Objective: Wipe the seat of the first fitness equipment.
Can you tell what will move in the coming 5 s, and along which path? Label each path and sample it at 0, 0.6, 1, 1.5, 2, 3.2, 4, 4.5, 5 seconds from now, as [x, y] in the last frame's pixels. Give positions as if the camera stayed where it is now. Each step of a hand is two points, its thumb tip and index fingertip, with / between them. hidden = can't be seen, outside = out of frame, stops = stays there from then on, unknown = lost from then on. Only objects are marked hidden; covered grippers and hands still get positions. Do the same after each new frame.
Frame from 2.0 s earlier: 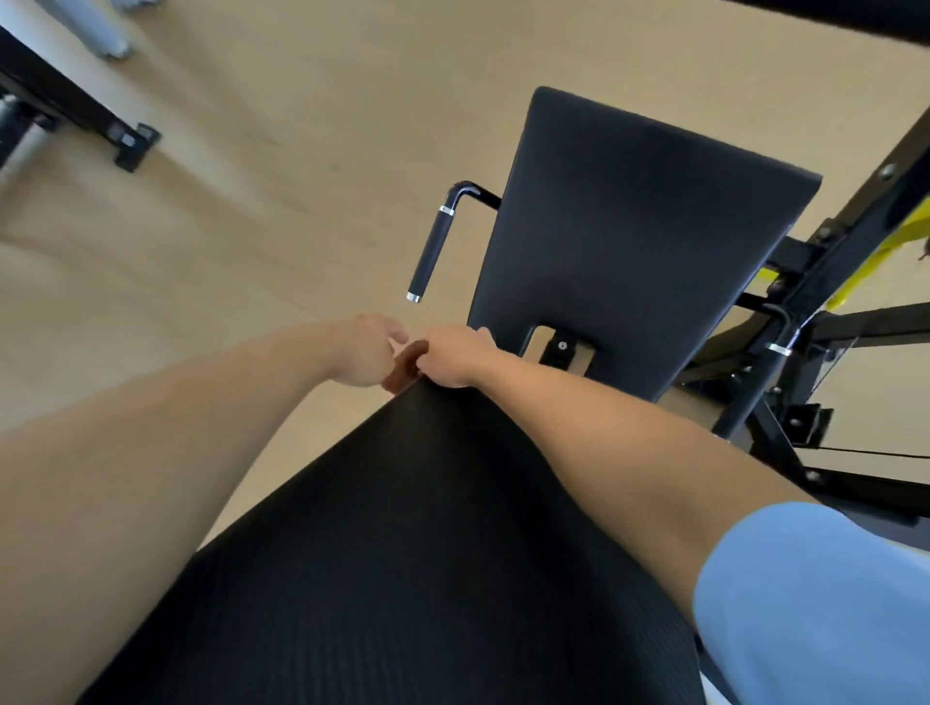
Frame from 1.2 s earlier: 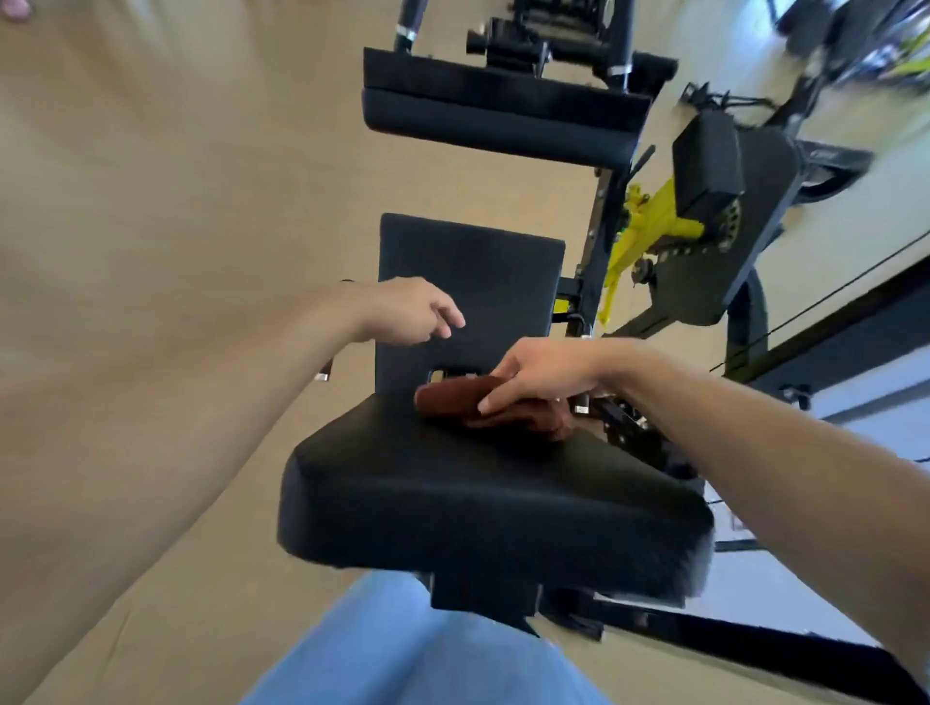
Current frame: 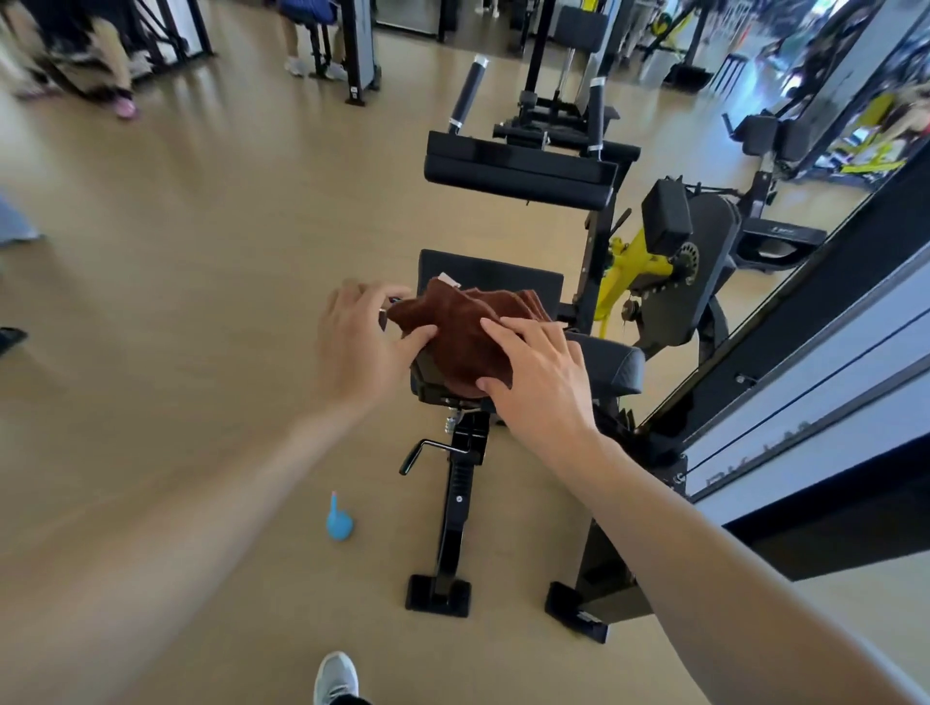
brown cleaning cloth: [465, 331] [500, 402] [505, 433] [487, 427] [485, 428] [485, 429] [504, 441] [483, 429] [459, 422]
left hand: [431, 327]/[410, 303] [483, 428]/[465, 402] [486, 447]/[482, 444] [476, 427]/[469, 426] [457, 465]/[472, 410] [459, 475]/[475, 414] [476, 486]/[481, 417] [460, 465]/[471, 409] [448, 469]/[454, 410]
right hand: [481, 372]/[488, 316] [530, 438]/[535, 402] [526, 462]/[521, 430] [522, 442]/[512, 418] [500, 480]/[484, 457] [505, 485]/[491, 431] [526, 499]/[507, 430] [494, 466]/[484, 426] [475, 471]/[463, 429]

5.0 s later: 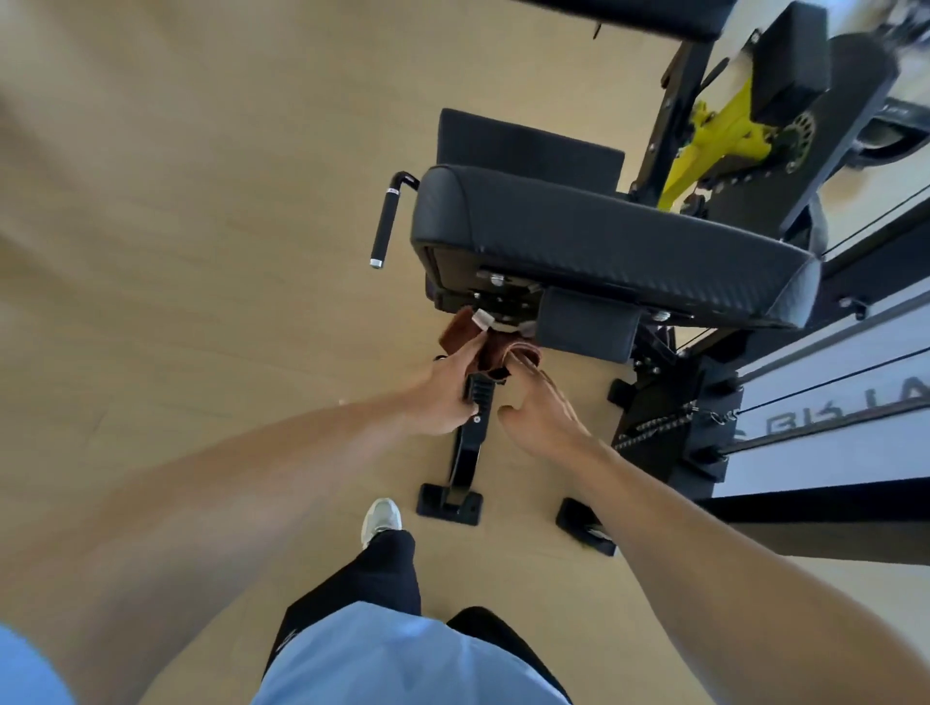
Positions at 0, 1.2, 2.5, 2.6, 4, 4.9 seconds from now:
brown cleaning cloth: [490, 346] [453, 307] [460, 307] [455, 308] [454, 318] [678, 339]
left hand: [473, 406]/[484, 330] [416, 347]/[451, 308] [430, 346]/[456, 300] [420, 346]/[451, 298] [436, 357]/[455, 305] [646, 431]/[653, 324]
right hand: [508, 412]/[494, 355] [445, 369]/[471, 301] [450, 352]/[458, 304] [446, 354]/[453, 309] [441, 354]/[454, 307] [652, 435]/[678, 341]

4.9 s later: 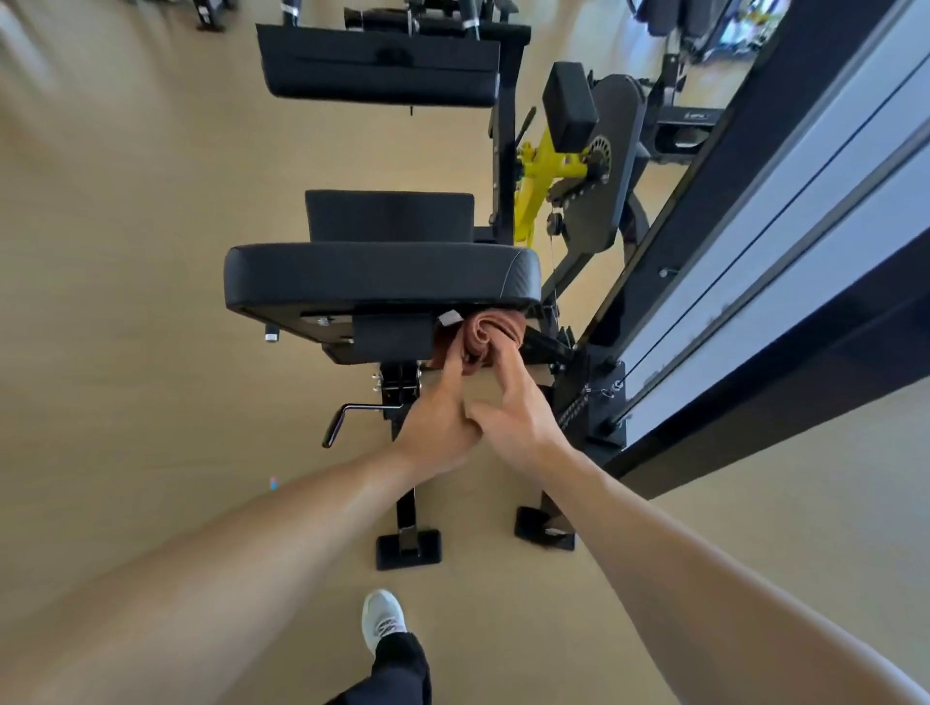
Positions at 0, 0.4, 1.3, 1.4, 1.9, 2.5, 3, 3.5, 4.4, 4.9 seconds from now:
brown cleaning cloth: [480, 334] [461, 343] [464, 341] [463, 340] [454, 352] [458, 362] [472, 340] [443, 363] [443, 364] [466, 349]
left hand: [482, 413]/[461, 327] [463, 398]/[448, 349] [454, 401]/[444, 351] [452, 398]/[440, 348] [451, 390]/[432, 356] [465, 379]/[446, 336] [467, 351]/[453, 348] [419, 407]/[408, 390] [424, 423]/[406, 381] [415, 422]/[398, 396]
right hand: [475, 413]/[481, 336] [470, 396]/[453, 334] [476, 402]/[451, 333] [473, 397]/[447, 331] [462, 385]/[430, 342] [488, 396]/[460, 338] [478, 375]/[461, 340] [449, 343]/[454, 334] [451, 354]/[447, 350] [473, 369]/[466, 352]

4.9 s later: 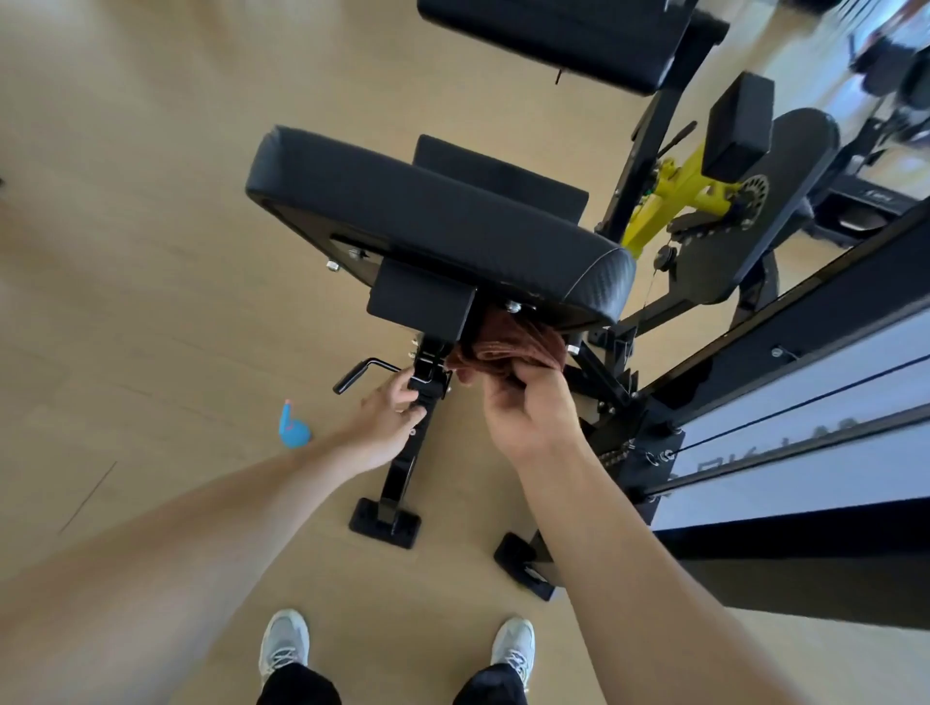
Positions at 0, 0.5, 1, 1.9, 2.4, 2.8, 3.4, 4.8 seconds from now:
brown cleaning cloth: [509, 346] [484, 358] [453, 378] [401, 359] [409, 353] [390, 362] [390, 362] [368, 293]
left hand: [421, 403]/[417, 367] [416, 379]/[419, 346] [387, 381]/[391, 362] [371, 340]/[365, 333] [354, 366]/[353, 339] [370, 337]/[370, 329] [345, 397]/[347, 358] [351, 305]/[356, 294]
right hand: [508, 371]/[508, 348] [492, 353]/[496, 347] [471, 393]/[460, 377] [392, 393]/[385, 386] [405, 401]/[400, 358] [382, 412]/[401, 348] [387, 417]/[402, 346] [353, 358]/[372, 295]

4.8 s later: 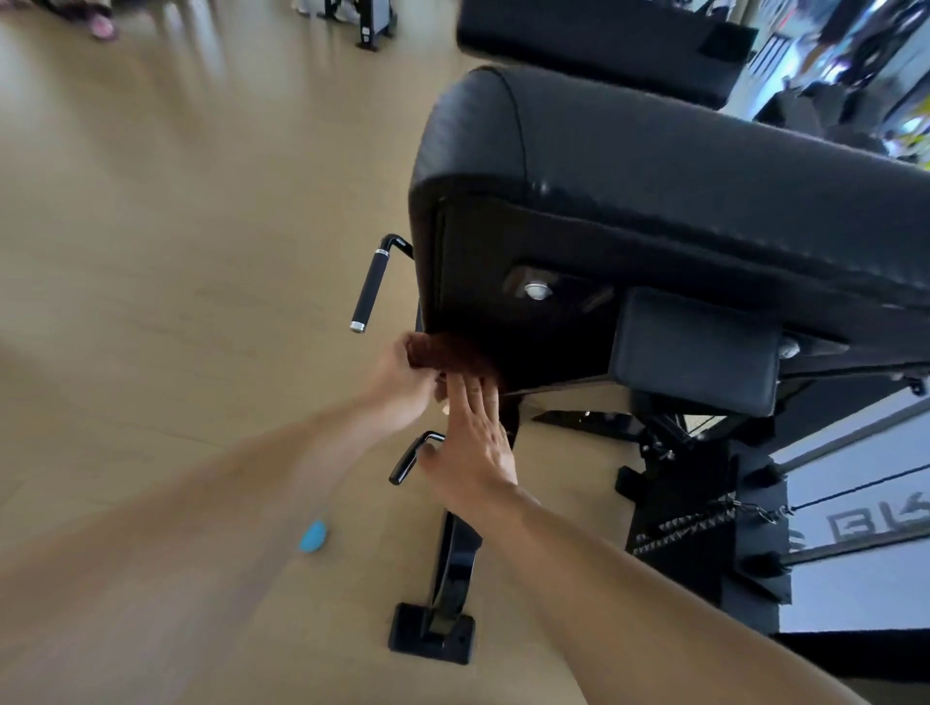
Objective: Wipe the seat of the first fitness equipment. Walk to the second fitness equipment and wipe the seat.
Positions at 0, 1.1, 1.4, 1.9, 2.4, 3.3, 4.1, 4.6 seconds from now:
brown cleaning cloth: [450, 355] [731, 393] [679, 407] [623, 435] [529, 664] outside hidden hidden
left hand: [430, 373]/[434, 358] [681, 409]/[693, 400] [635, 412]/[649, 411] [604, 436]/[591, 442] [492, 583]/[476, 652] unknown
right hand: [437, 444]/[454, 358] [709, 525]/[701, 396] [664, 501]/[647, 404] [634, 500]/[602, 420] outside/[511, 613] outside unknown

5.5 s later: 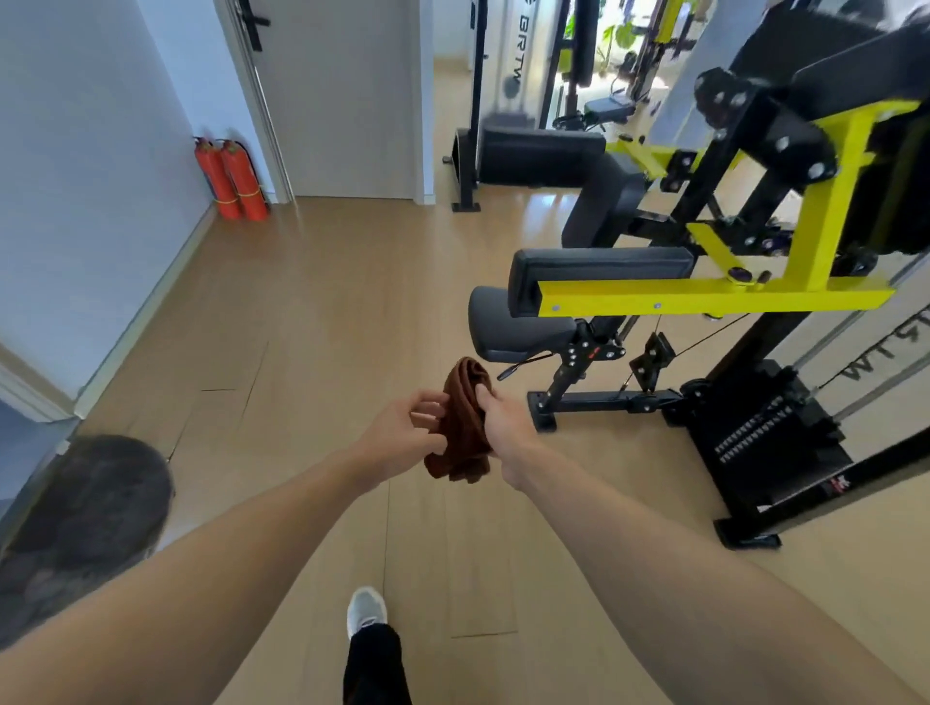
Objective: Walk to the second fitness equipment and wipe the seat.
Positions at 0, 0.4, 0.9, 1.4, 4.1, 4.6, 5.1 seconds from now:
brown cleaning cloth: [464, 422] [457, 258] [518, 177] [607, 158] hidden [611, 162] [628, 176]
left hand: [441, 449]/[452, 407] [436, 271]/[448, 242] [505, 163]/[517, 164] [590, 119]/[602, 118] [554, 184]/[560, 191] [613, 151]/[626, 153] [632, 179]/[659, 179]
right hand: [483, 386]/[463, 392] [474, 231]/[463, 245] [538, 149]/[532, 164] [643, 135]/[641, 146] unknown

